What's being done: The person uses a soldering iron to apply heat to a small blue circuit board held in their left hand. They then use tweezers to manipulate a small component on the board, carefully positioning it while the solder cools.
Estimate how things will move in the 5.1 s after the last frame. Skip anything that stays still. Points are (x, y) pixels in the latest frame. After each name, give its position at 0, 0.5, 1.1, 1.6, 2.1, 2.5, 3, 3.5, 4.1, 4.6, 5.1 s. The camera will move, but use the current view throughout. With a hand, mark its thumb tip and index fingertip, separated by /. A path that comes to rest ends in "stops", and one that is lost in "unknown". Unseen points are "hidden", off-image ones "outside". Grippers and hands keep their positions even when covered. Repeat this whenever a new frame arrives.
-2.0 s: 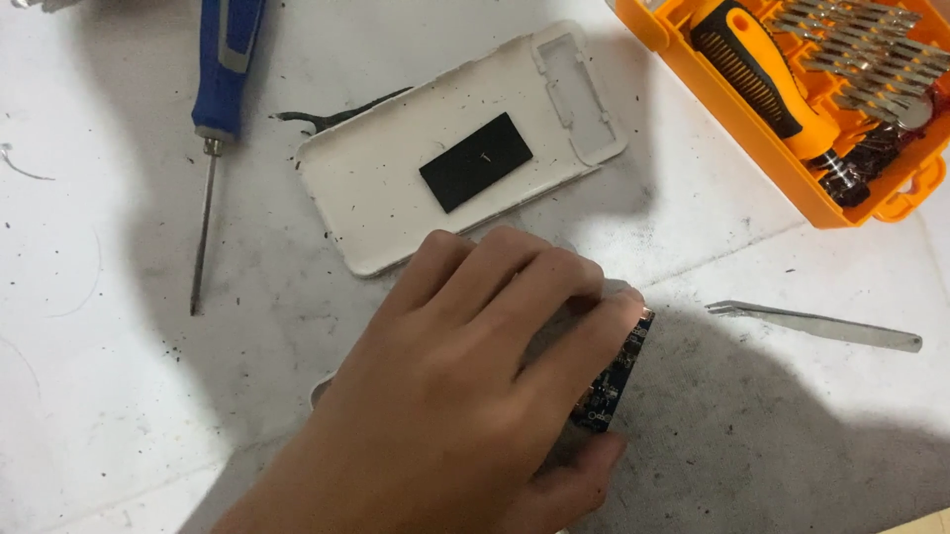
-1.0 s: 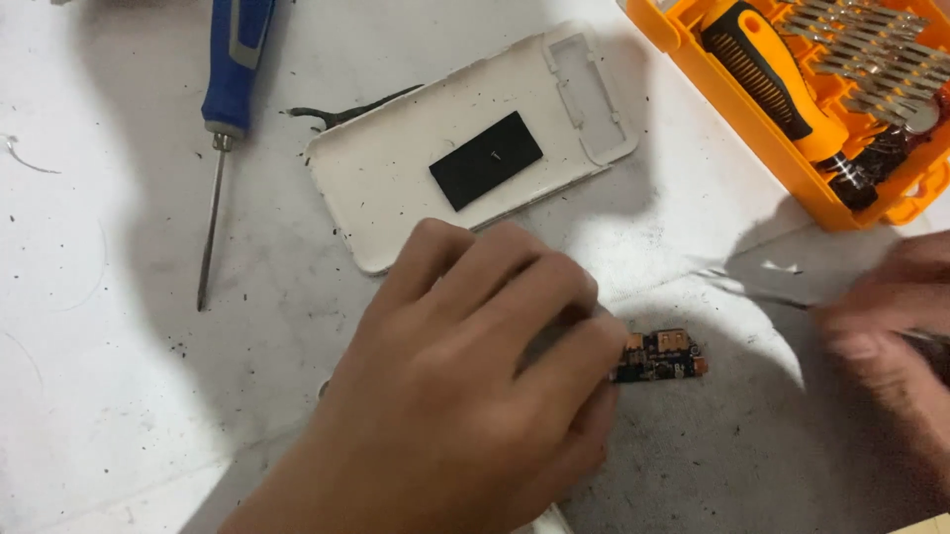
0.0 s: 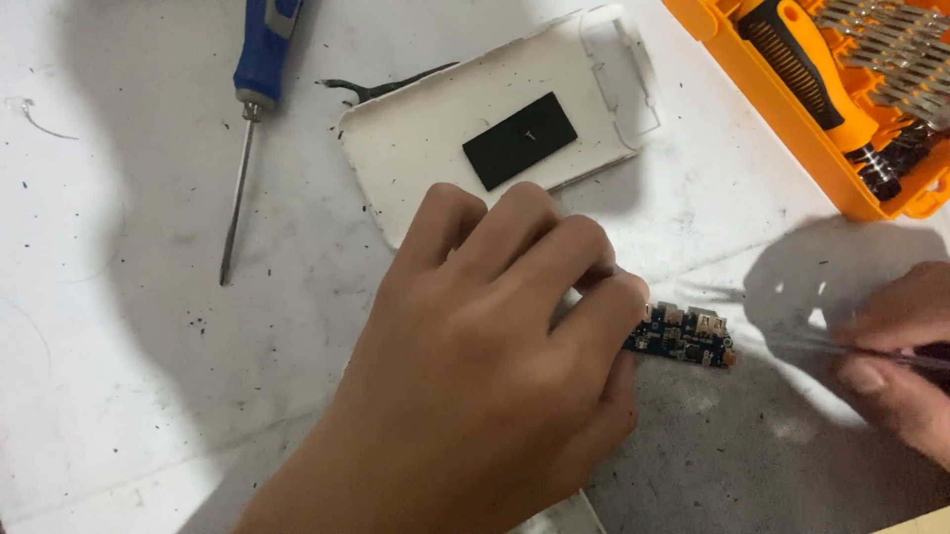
small blue circuit board: (677, 335) (676, 338) (682, 339) (683, 341) (687, 342) (686, 341) (687, 345) (678, 371) (696, 385) (693, 377) (692, 377)
metal tweezers: (839, 349) (833, 383) (826, 378) (809, 384) (800, 380) (803, 383) (815, 385) (821, 371) (800, 377) stops
left hand: (624, 330)/(611, 315) (623, 323)/(602, 326) (630, 319)/(609, 329) (626, 325)/(614, 327) (632, 326)/(610, 332) (638, 325)/(614, 332) (648, 330)/(607, 345) (653, 431)/(637, 376) (659, 385)/(670, 375) (668, 375)/(650, 375) (674, 379)/(652, 377)
right hand: (854, 356)/(844, 350) (786, 378)/(807, 415) (780, 385)/(784, 359) (769, 389)/(773, 369) (770, 379)/(782, 384) (769, 386)/(777, 372) (771, 388)/(777, 369) (785, 379)/(790, 370) (771, 386)/(776, 363) stops

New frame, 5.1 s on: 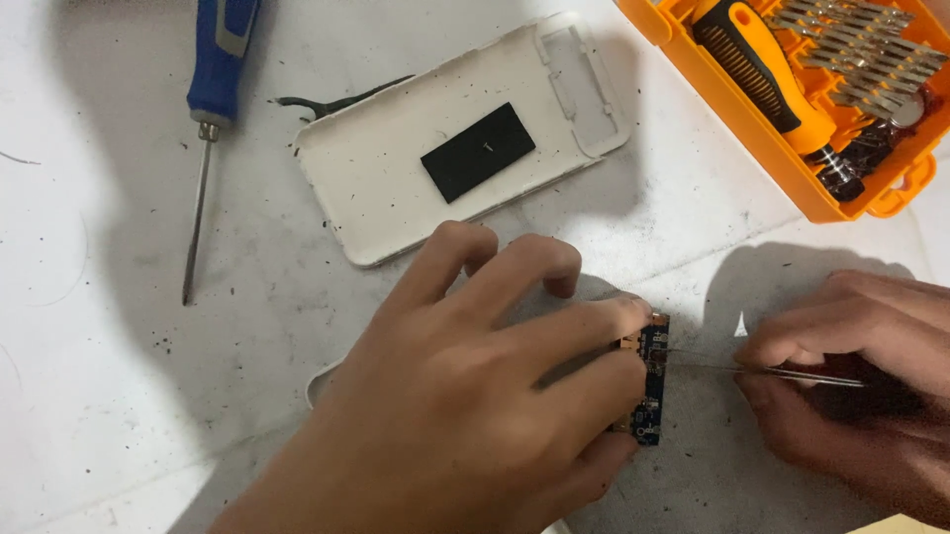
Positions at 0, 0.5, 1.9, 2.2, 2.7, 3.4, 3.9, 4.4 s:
metal tweezers: (764, 372) (779, 377) (779, 380) (777, 383) (773, 383) (785, 388) (780, 417) (777, 413)
right hand: (738, 378)/(748, 364) (745, 376)/(762, 375) (746, 377)/(761, 375) (743, 387)/(757, 378) (743, 375)/(758, 377) (743, 386)/(758, 378) (731, 408)/(743, 408) (734, 409)/(742, 403)

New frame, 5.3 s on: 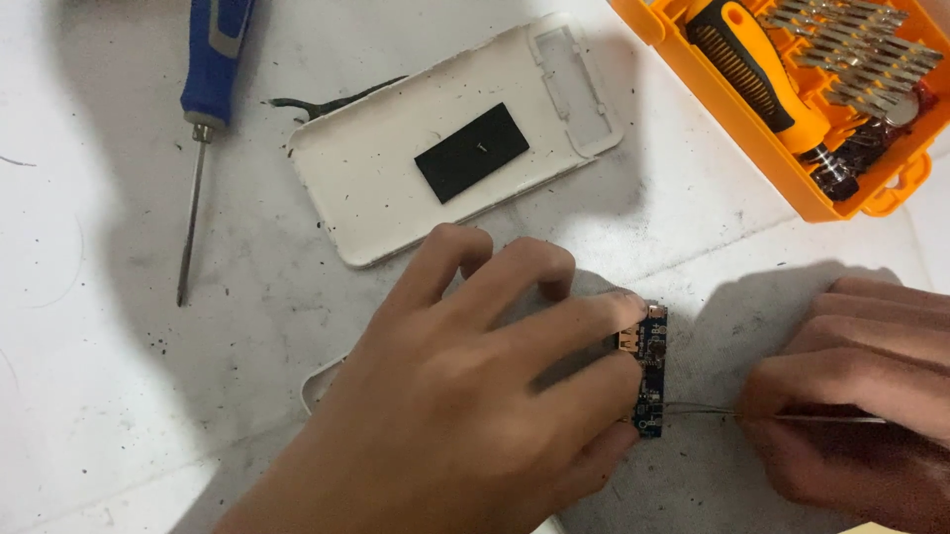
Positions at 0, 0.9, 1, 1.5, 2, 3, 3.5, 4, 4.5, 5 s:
small blue circuit board: (650, 371) (650, 371) (651, 371) (649, 370) (648, 369) (646, 369) (631, 348) (613, 338) (607, 322) (600, 308)
metal tweezers: (773, 415) (773, 416) (774, 416) (772, 411) (775, 413) (798, 405) (805, 403) (765, 403) (746, 398) (754, 365)
left hand: (632, 372)/(611, 374) (633, 364)/(608, 378) (632, 364)/(608, 378) (633, 364)/(603, 378) (630, 355)/(606, 376) (641, 406)/(595, 442) (557, 350)/(539, 422) (549, 355)/(519, 416) (530, 329)/(512, 406) (522, 301)/(508, 399)

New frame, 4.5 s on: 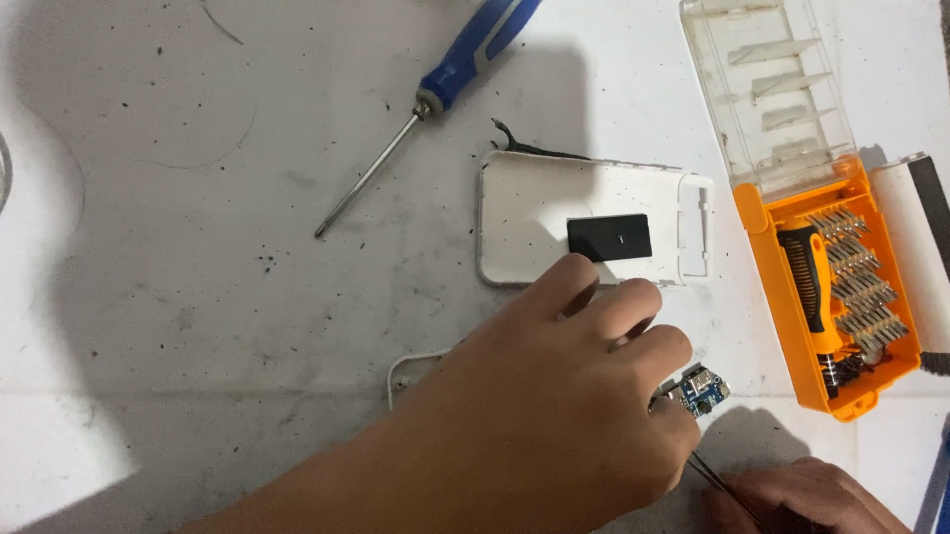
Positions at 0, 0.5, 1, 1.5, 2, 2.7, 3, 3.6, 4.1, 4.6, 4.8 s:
small blue circuit board: (696, 395) (705, 381) (715, 368) (715, 362) (724, 356) (718, 360) (719, 358) (719, 360) (721, 362) (722, 358) (719, 355)
metal tweezers: (730, 494) (742, 466) (755, 463) (793, 434) (799, 440) (778, 454) (774, 453) (771, 450) (774, 459) (847, 423) (852, 404)
left hand: (611, 380)/(588, 445) (620, 355)/(594, 438) (613, 348)/(599, 423) (618, 340)/(600, 417) (623, 343)/(619, 418) (609, 346)/(611, 428) (615, 347)/(611, 422) (613, 359)/(610, 424) (653, 357)/(617, 420) (641, 360)/(630, 407) (638, 356)/(623, 416)
right hand: (701, 485)/(710, 501) (733, 493)/(764, 505) (732, 458)/(766, 470) (765, 440)/(802, 429) (785, 469)/(773, 412) (720, 434)/(747, 440) (725, 433)/(742, 450) (724, 450)/(745, 463) (739, 445)/(775, 444) (810, 434)/(827, 436) (822, 401)/(830, 419)

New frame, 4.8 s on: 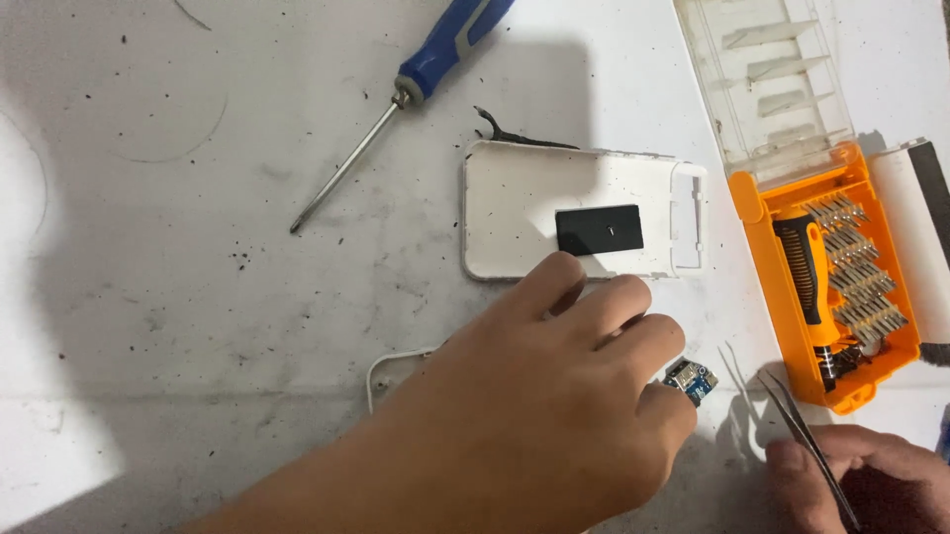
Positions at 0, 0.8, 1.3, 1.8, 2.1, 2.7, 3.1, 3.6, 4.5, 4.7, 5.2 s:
small blue circuit board: (690, 383) (676, 377) (674, 377) (680, 384) (683, 388) (684, 387) (685, 388) (684, 388) (674, 430) (679, 428) (690, 425)
metal tweezers: (807, 445) (761, 462) (764, 461) (729, 497) (721, 500) (719, 507) (722, 505) (722, 505) (743, 501) (747, 498) (754, 493)
left hand: (613, 378)/(593, 435) (611, 412)/(593, 426) (607, 412)/(605, 415) (603, 413)/(611, 416) (616, 398)/(595, 410) (619, 391)/(598, 412) (626, 381)/(603, 405) (630, 382)/(604, 406) (624, 292)/(690, 237) (597, 273)/(659, 202) (626, 321)/(661, 227)
right hand: (780, 440)/(786, 458) (737, 471)/(727, 474) (735, 457)/(733, 477) (686, 503)/(738, 526) (710, 512)/(716, 506) (687, 509)/outside (692, 521)/(708, 524) (703, 512)/(712, 508) (743, 525)/(753, 525) (757, 510)/(773, 526) unknown

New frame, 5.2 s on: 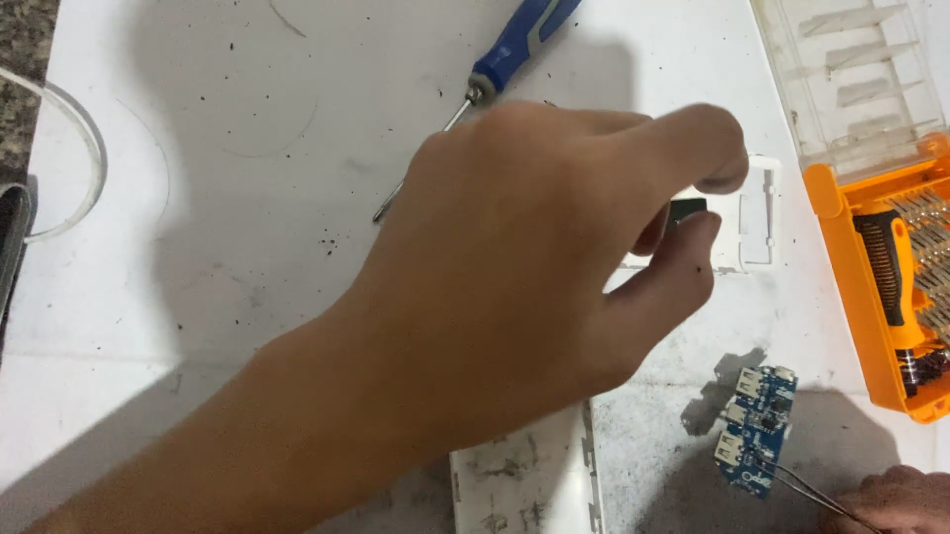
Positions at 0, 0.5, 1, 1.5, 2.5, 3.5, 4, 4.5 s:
small blue circuit board: (742, 430) (753, 428) (754, 399) (690, 493) hidden hidden hidden hidden
metal tweezers: (812, 505) (819, 500) (773, 512) (796, 509) (798, 512) (816, 501) (825, 490) (839, 494)
left hand: (698, 305)/(739, 212) (716, 368)/(740, 238) (671, 444)/(629, 430) (655, 437)/(640, 420) (668, 436)/(651, 409) (692, 429)/(638, 466) (711, 443)/(621, 500) (721, 459)/(644, 496)

